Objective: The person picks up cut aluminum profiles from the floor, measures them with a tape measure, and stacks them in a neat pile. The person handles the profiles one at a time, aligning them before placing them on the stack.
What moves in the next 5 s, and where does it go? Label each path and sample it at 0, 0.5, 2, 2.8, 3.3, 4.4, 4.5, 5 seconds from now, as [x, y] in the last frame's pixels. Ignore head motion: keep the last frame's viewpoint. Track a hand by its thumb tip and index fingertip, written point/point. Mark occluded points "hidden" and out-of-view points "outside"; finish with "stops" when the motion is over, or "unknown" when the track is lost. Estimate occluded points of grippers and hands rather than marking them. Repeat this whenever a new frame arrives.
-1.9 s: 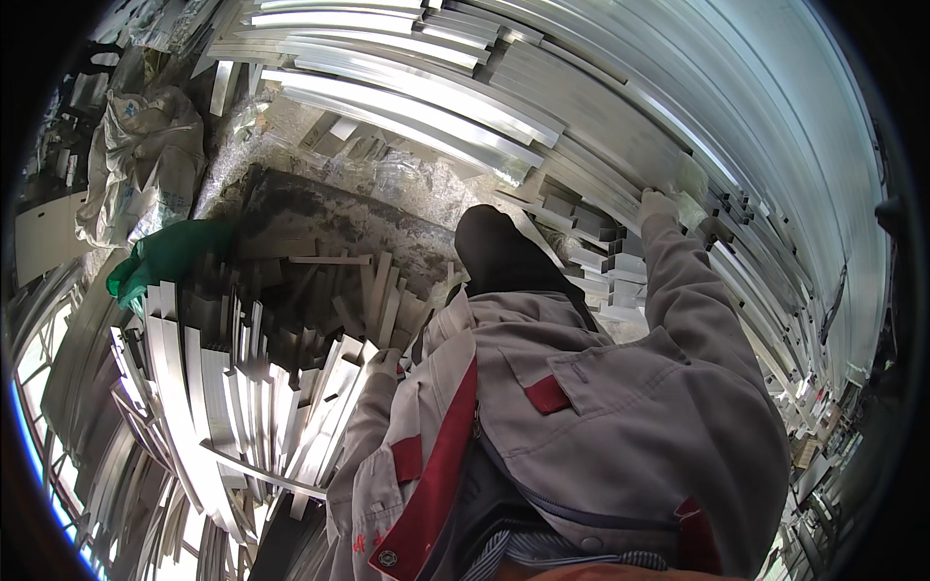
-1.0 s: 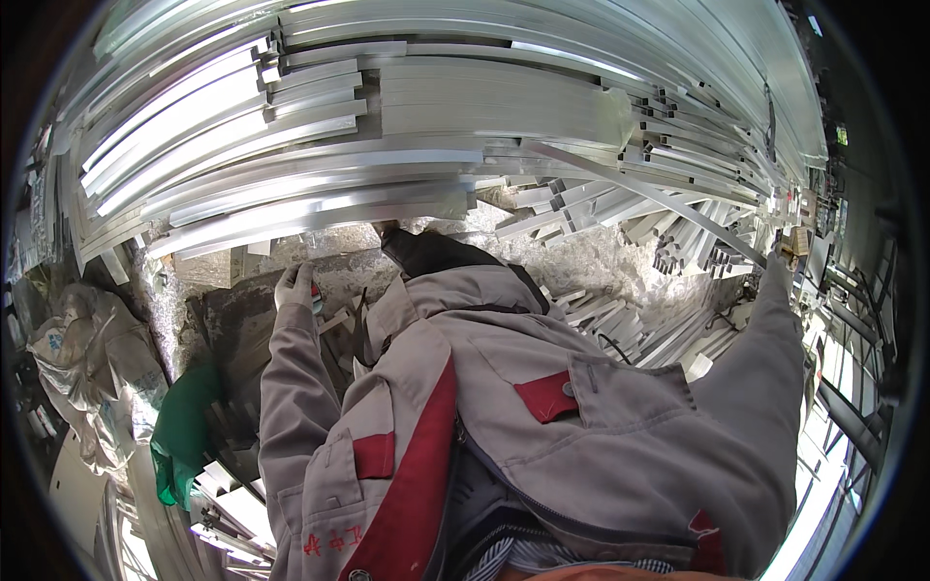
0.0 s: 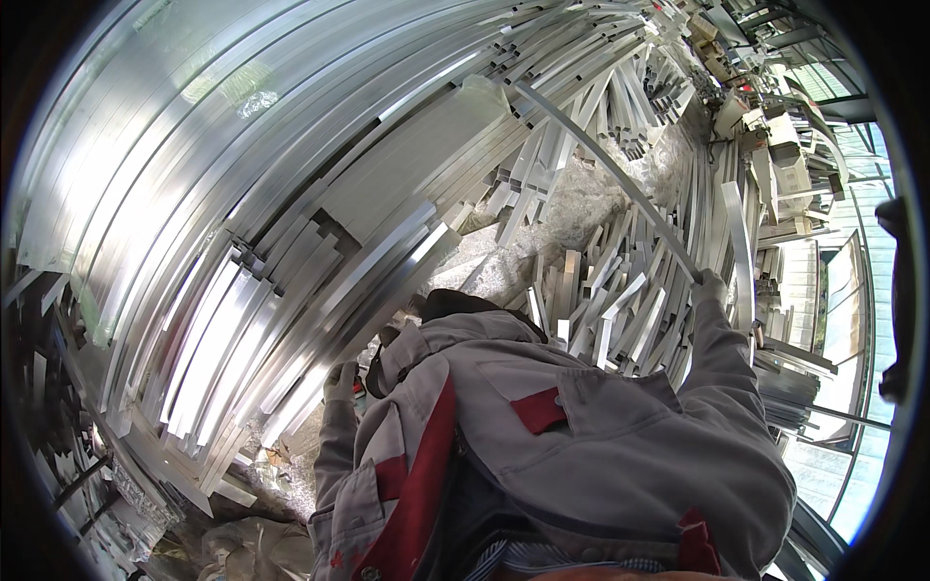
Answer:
red and black tape measure: [356, 386] [345, 388] [409, 305] [398, 308] [393, 302] [393, 296] [393, 297] [396, 284]
short aluminum profile: [618, 174] [504, 112] [428, 116] [428, 116] [428, 116] [426, 129] [425, 128] [408, 122]
left hand: [349, 361]/[353, 363] [326, 373]/[334, 371] [394, 283]/[376, 268] [391, 296]/[400, 307] [392, 273]/[398, 288] [378, 267]/[379, 286] [377, 264]/[378, 283] [392, 254]/[399, 270]
right hand: [694, 284]/[698, 278] [498, 191]/[497, 194] [400, 287]/[386, 291] [414, 203]/[412, 212] [444, 119]/[443, 125] [438, 122]/[445, 127] [437, 122]/[445, 127] [429, 119]/[431, 125]

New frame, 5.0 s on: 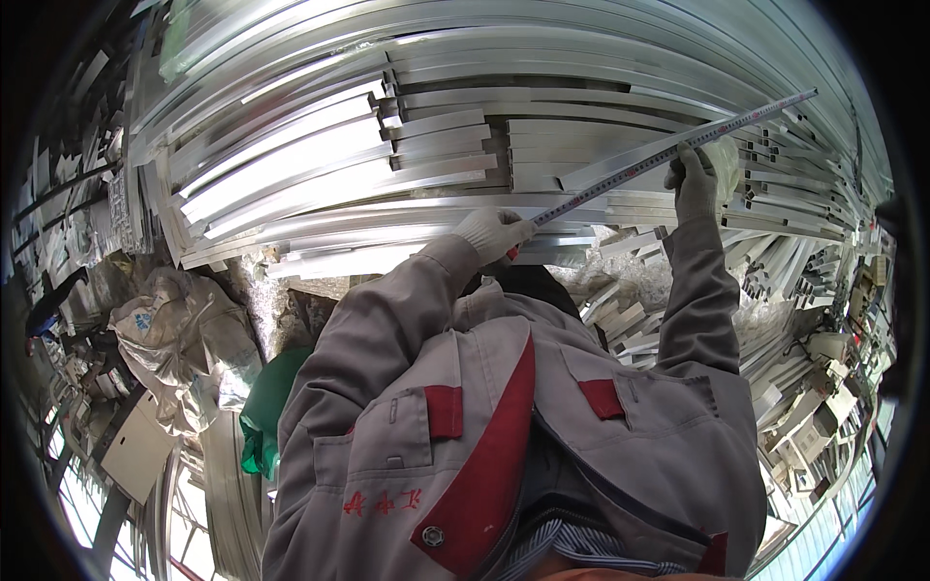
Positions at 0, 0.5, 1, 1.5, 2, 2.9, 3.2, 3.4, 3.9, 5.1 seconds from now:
red and black tape measure: [510, 251] [451, 276] [411, 332] [411, 293] [384, 252] [383, 256] [376, 261] [373, 259] [352, 259] [302, 143]
short aluminum profile: [668, 147] [665, 145] [692, 149] [439, 212] [359, 217] [241, 144] [236, 153] [234, 153] [248, 155] hidden
bundle of long aluminum profiles: hidden hidden hidden hidden hidden [297, 76] [297, 76] [297, 76] [297, 76] [440, 59]
left hand: [534, 227]/[523, 240] [446, 243]/[463, 255] [387, 311]/[402, 306] [392, 268]/[402, 265] [369, 220]/[372, 214] [371, 227]/[377, 227] [363, 228]/[368, 227] [362, 227]/[365, 228] [351, 233]/[355, 235] [297, 148]/[301, 133]
right hand: [676, 146]/[671, 152] [660, 131]/[675, 132] [680, 132]/[689, 127] [548, 211]/[527, 190] [487, 200]/[470, 181] [311, 122]/[319, 94] [315, 137]/[317, 108] [317, 151]/[313, 120] [315, 137]/[322, 127] [493, 73]/[470, 42]

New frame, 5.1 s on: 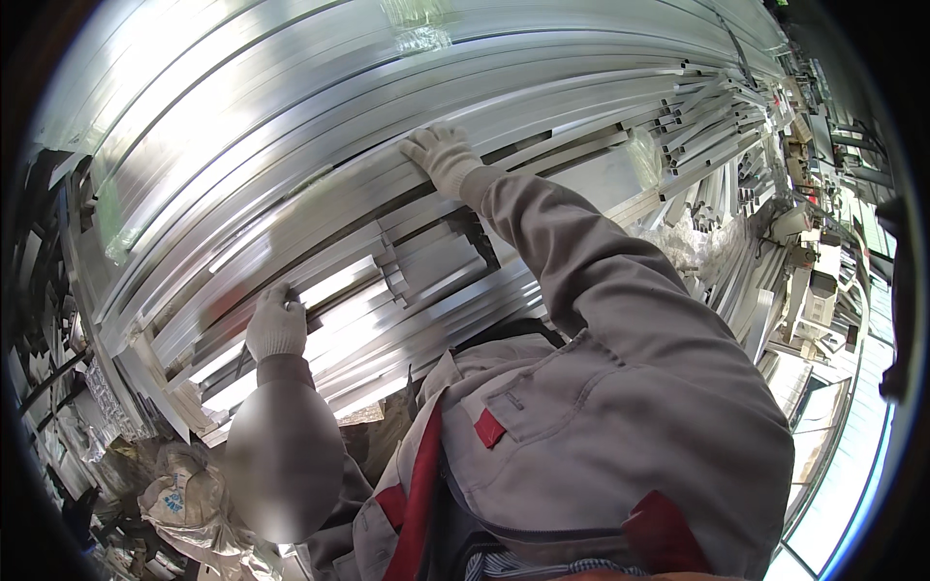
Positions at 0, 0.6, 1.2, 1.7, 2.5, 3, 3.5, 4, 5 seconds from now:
bundle of long aluminum profiles: [389, 174] [393, 167] [422, 163] [508, 260] [338, 169] [418, 126] [417, 83] [339, 25] hidden
short aluminum profile: hidden hidden hidden hidden hidden hidden hidden [386, 231] [425, 224]
right hand: [434, 167]/[403, 145] [430, 170]/[406, 148] [446, 168]/[426, 133] [529, 243]/[513, 220] [504, 116]/[480, 96] [510, 99]/[490, 80] [501, 75]/[472, 49] [434, 20]/outside [453, 207]/[436, 184]

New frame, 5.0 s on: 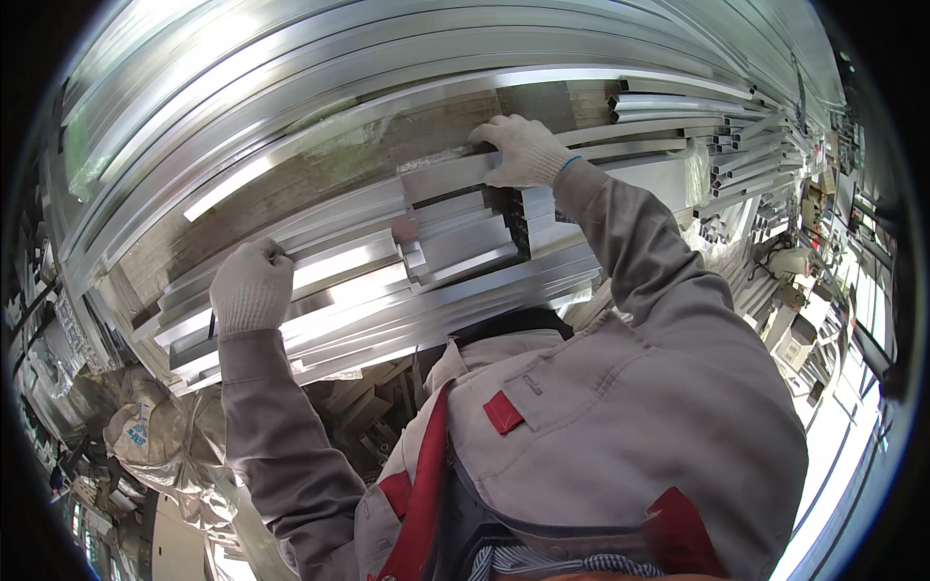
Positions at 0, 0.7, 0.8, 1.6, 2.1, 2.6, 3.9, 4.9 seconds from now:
red and black tape measure: [276, 259] [272, 261] [270, 266] hidden hidden [275, 235] [278, 290] [278, 292]
short aluminum profile: [443, 174] [431, 124] [426, 117] [404, 137] stops
long aluminum profile: [570, 138] [570, 138] [570, 138] [462, 172] [451, 172] [459, 158] [390, 108] outside
left hand: [278, 257]/[278, 258] [271, 236]/[269, 208] [272, 233]/[269, 205] [284, 232]/[284, 229] [287, 239]/[288, 234] [276, 246]/[276, 215] [296, 284]/[286, 275] [286, 279]/[281, 274]
right hand: [490, 173]/[475, 139] [487, 116]/[472, 100] [489, 105]/[475, 89] [488, 188]/[469, 165] [480, 177]/[467, 166] [469, 181]/[449, 162] [524, 110]/[516, 103] outside

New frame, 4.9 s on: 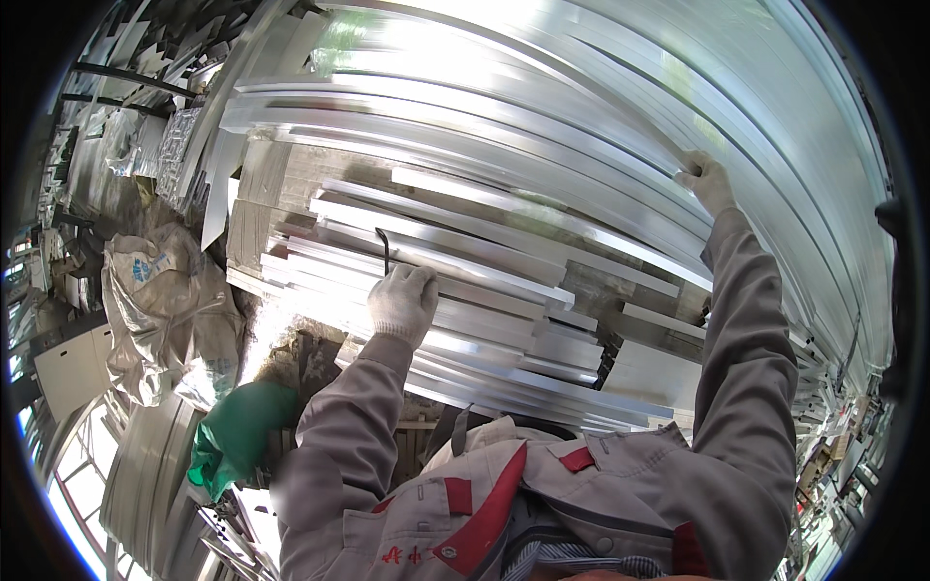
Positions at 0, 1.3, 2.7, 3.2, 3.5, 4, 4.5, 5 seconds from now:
long aluminum profile: [581, 225] [573, 226] [661, 178] [623, 75] [591, 47] [591, 50] [586, 47] [583, 52]
right hand: [679, 179]/[682, 158] [635, 238]/[639, 223] [661, 212]/[652, 186] [680, 127]/[670, 97] [655, 100]/[645, 72] [663, 106]/[649, 72] [661, 104]/[652, 73] [605, 211]/[602, 191]

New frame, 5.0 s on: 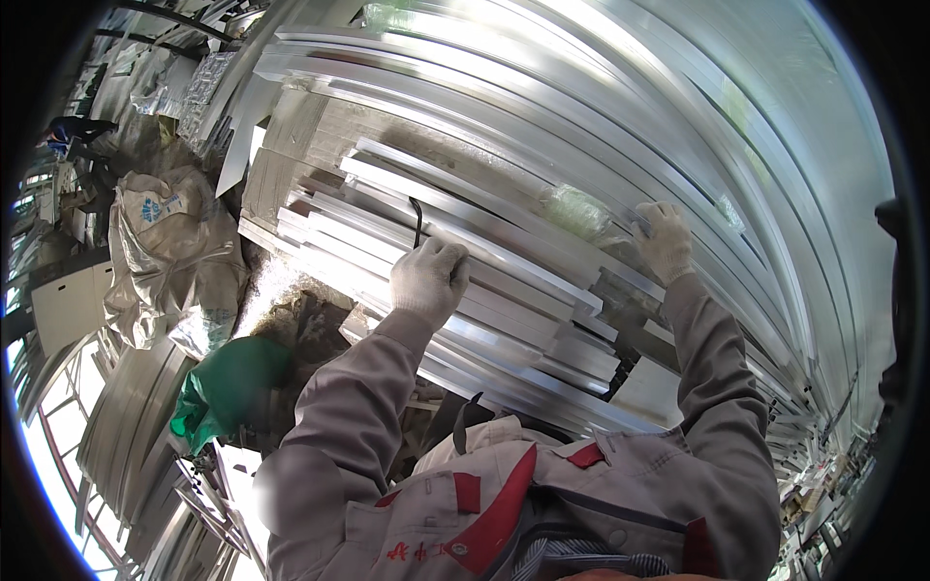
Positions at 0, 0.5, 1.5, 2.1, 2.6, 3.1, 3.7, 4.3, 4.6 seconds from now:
red and black tape measure: [452, 269] [453, 266] [452, 266] [452, 262] [454, 262] [451, 265] [438, 263] [424, 250] [426, 253]
long aluminum profile: [603, 189] [606, 187] [616, 174] [606, 170] [629, 163] [674, 83] [716, 119] [755, 155] [755, 155]
left hand: [463, 263]/[463, 256] [463, 263]/[464, 257] [465, 261]/[465, 256] [467, 258]/[466, 254] [466, 258]/[464, 254] [463, 261]/[462, 254] [450, 260]/[451, 254] [437, 249]/[436, 238] [437, 239]/[435, 229]
right hand: [643, 222]/[644, 202] [657, 248]/[660, 210] [676, 247]/[668, 206] [671, 243]/[663, 205] [696, 239]/[692, 213] [731, 172]/[727, 139] [725, 163]/[732, 138] [599, 350]/[611, 335] [601, 385]/[614, 372]

